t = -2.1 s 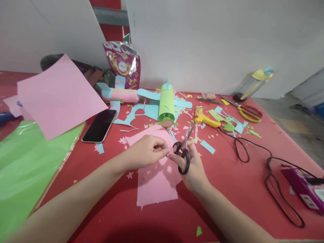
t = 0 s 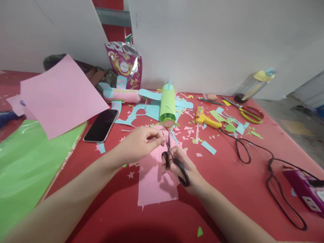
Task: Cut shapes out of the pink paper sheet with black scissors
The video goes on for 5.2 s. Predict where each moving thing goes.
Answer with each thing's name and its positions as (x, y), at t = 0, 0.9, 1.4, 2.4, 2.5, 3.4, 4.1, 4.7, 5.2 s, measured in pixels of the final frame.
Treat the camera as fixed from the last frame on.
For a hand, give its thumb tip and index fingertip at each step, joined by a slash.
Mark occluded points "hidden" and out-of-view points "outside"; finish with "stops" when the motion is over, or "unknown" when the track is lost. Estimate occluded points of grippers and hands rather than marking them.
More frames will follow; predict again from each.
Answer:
black scissors: (171, 154) (169, 156) (170, 156) (170, 154) (170, 154) (172, 153) (172, 155) (172, 155) (182, 148)
small pink paper cutout: (166, 141) (165, 144) (166, 145) (166, 142) (166, 142) (169, 141) (170, 143) (171, 143) (173, 150)
left hand: (166, 139)/(162, 147) (163, 143)/(158, 151) (164, 143)/(159, 152) (167, 141)/(164, 150) (167, 141)/(164, 149) (168, 142)/(162, 152) (168, 145)/(164, 155) (167, 143)/(164, 153) (171, 149)/(167, 159)
right hand: (169, 165)/(174, 160) (171, 168)/(173, 160) (172, 165)/(173, 161) (173, 163)/(174, 162) (173, 163)/(174, 162) (172, 161)/(174, 161) (172, 163)/(175, 163) (170, 162)/(174, 163) (176, 152)/(179, 154)

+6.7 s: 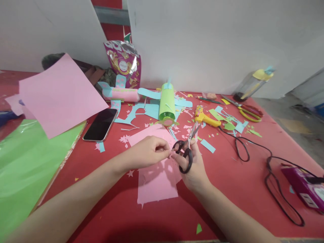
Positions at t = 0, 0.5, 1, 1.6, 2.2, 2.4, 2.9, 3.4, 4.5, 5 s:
black scissors: (187, 145) (180, 146) (169, 152) (168, 152) (168, 153) (167, 153) (166, 154) (166, 155) (170, 151) (170, 151)
small pink paper cutout: (172, 153) (166, 141) (163, 132) (165, 138) (164, 138) (163, 138) (161, 139) (161, 138) (166, 140) (169, 139)
left hand: (172, 151)/(165, 159) (166, 140)/(160, 148) (162, 132)/(159, 141) (164, 138)/(160, 147) (163, 137)/(161, 145) (162, 138)/(159, 146) (160, 137)/(155, 146) (159, 139)/(155, 146) (165, 138)/(163, 148) (165, 140)/(161, 150)
right hand: (174, 153)/(185, 150) (170, 154)/(180, 151) (168, 162)/(172, 157) (168, 163)/(172, 159) (169, 162)/(172, 160) (169, 162)/(172, 160) (168, 162)/(171, 161) (167, 163)/(170, 161) (173, 162)/(173, 158) (173, 159)/(175, 159)

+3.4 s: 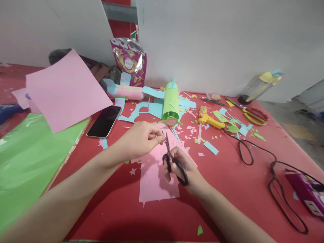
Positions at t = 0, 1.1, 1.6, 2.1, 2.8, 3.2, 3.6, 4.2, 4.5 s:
black scissors: (170, 155) (174, 151) (175, 151) (176, 152) (175, 153) (175, 153) (175, 152) (188, 145) (193, 144)
small pink paper cutout: (166, 138) (171, 140) (173, 139) (174, 140) (174, 140) (174, 141) (174, 141) (176, 145) (177, 149)
left hand: (164, 138)/(159, 146) (170, 138)/(167, 148) (169, 140)/(165, 150) (171, 141)/(168, 152) (174, 140)/(170, 151) (173, 140)/(170, 151) (172, 140)/(169, 152) (172, 145)/(171, 154) (173, 150)/(171, 156)
right hand: (171, 163)/(174, 162) (178, 162)/(177, 159) (177, 160)/(179, 159) (176, 159)/(179, 159) (175, 160)/(178, 160) (174, 161)/(177, 160) (172, 160)/(177, 160) (179, 150)/(187, 151) (180, 149)/(192, 147)

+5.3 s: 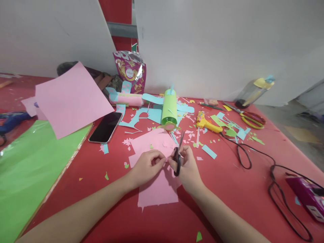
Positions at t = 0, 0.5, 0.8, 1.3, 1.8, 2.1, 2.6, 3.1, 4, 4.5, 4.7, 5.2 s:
small pink paper cutout: (167, 159) (167, 159) (166, 159) (165, 158) (163, 157) (163, 156) (161, 155) (164, 159) (166, 160) (165, 158) stops
left hand: (165, 158)/(165, 166) (166, 159)/(165, 167) (167, 160)/(163, 166) (164, 158)/(165, 165) (160, 156)/(162, 162) (159, 156)/(162, 162) (156, 155)/(159, 160) (159, 159)/(161, 164) (161, 161)/(164, 164) (162, 158)/(161, 165) stops
right hand: (169, 159)/(180, 155) (169, 160)/(179, 154) (168, 161)/(178, 155) (170, 161)/(179, 154) (170, 160)/(180, 154) (170, 157)/(180, 153) (169, 156)/(180, 153) (166, 160)/(179, 153) (171, 157)/(182, 151) (172, 157)/(182, 151) (172, 157)/(182, 151) (176, 153)/(185, 148)

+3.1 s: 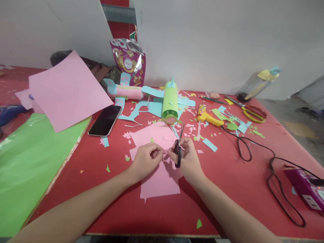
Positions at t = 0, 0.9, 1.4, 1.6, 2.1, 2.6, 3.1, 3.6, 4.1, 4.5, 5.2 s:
black scissors: (179, 144) (182, 142) (182, 142) (182, 141) (183, 141) (169, 173) (164, 179) (181, 145) stops
left hand: (160, 151)/(162, 157) (163, 154)/(165, 157) (164, 151)/(163, 157) (164, 151)/(164, 157) (161, 151)/(162, 156) (144, 139)/(143, 144) (128, 137)/(128, 142) (159, 164)/(159, 162) (169, 181)/(168, 178) (168, 179)/(168, 178) (168, 170)/(166, 171)
right hand: (168, 153)/(180, 146) (172, 150)/(183, 144) (173, 149)/(184, 143) (173, 150)/(184, 144) (177, 146)/(187, 141) (176, 185)/(173, 172) (177, 190)/(167, 181) (184, 154)/(188, 148) (183, 155)/(186, 149) stops

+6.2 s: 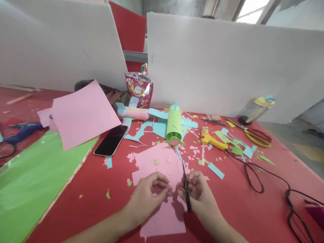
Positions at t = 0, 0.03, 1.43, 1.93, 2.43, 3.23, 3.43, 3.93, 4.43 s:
black scissors: (186, 186) (185, 187) hidden hidden (176, 199) (182, 190) (182, 189) (191, 182) (189, 183)
left hand: (169, 189)/(169, 185) (169, 190)/(170, 185) (174, 193)/(174, 194) unknown

